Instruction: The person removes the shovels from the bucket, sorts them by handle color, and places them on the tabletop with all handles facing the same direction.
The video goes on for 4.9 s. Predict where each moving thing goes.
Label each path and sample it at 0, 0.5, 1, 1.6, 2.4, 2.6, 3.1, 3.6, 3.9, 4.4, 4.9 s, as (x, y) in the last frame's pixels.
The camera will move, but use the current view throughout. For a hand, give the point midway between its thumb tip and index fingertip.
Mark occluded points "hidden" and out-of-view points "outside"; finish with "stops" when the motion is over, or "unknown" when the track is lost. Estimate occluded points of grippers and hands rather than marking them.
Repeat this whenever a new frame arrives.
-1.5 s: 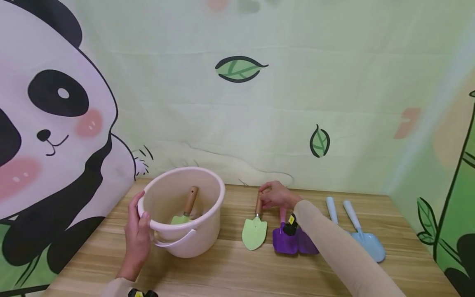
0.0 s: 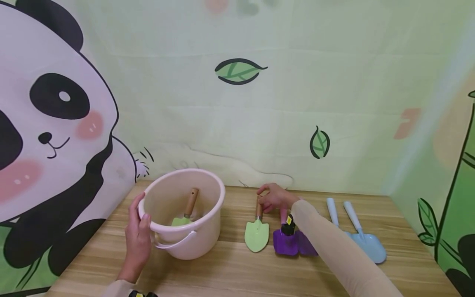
green shovel with wooden handle: (258, 227) (259, 227) (251, 234) stops
right hand: (254, 194) (255, 193) (254, 189) (252, 178) (243, 165) (239, 161) (223, 154) (202, 160) (194, 167) (184, 178) (184, 183)

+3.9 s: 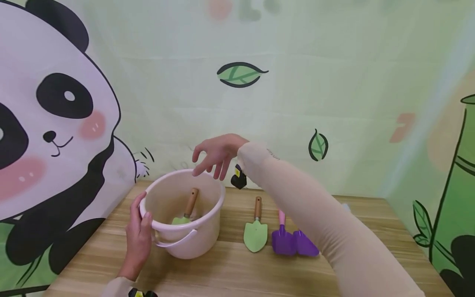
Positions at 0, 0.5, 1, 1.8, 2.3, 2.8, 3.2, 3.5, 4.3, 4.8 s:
green shovel with wooden handle: (186, 216) (186, 216) (186, 216) (186, 216) (186, 216) (183, 216) (179, 217) (176, 217) (175, 214) (178, 197)
right hand: (194, 167) (185, 178) (184, 183) (185, 195) (187, 194) (186, 192) (180, 193) (175, 193) (174, 191) (178, 169)

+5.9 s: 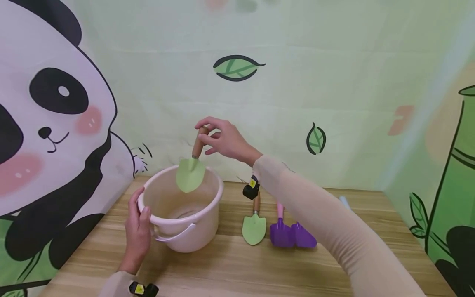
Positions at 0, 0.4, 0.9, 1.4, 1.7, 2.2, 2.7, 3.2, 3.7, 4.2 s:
green shovel with wooden handle: (194, 163) (200, 157) (211, 151) (219, 147) (222, 145) (235, 140) (243, 142) (245, 152) (246, 168) (244, 186)
right hand: (198, 135) (207, 130) (218, 125) (226, 121) (229, 118) (242, 115) (250, 118) (252, 128) (252, 143) (249, 160)

